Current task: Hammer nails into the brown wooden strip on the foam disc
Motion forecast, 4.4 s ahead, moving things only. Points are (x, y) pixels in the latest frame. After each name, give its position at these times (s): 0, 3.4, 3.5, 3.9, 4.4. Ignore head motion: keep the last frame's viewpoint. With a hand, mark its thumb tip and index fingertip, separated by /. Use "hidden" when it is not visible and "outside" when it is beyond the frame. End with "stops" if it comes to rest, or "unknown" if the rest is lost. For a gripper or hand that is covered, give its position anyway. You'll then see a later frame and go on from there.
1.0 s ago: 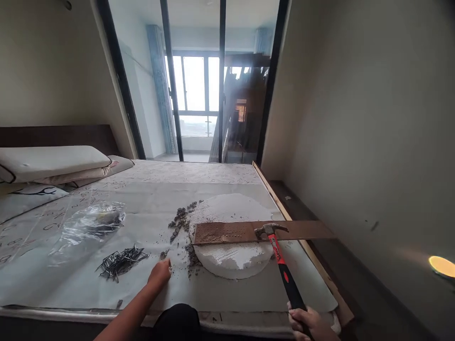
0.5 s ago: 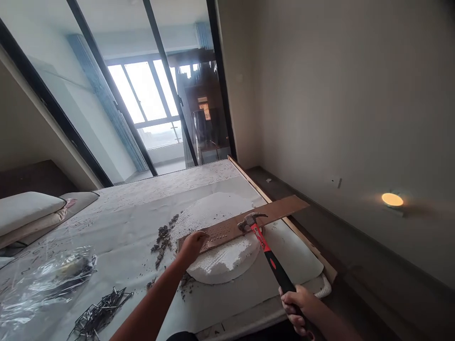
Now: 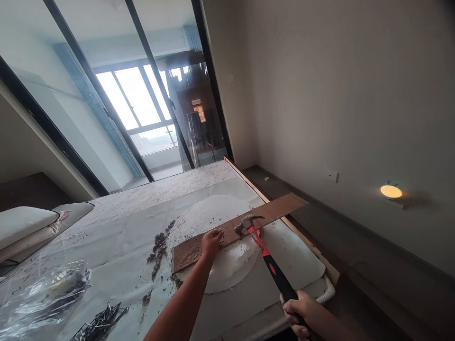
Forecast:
claw hammer with red and black handle: (268, 259) hidden (234, 308) (211, 315) (190, 328)
left hand: (225, 229)/(225, 235) (162, 291)/(175, 286) (164, 299)/(177, 297) (161, 289)/(170, 289) (200, 287)/(212, 295)

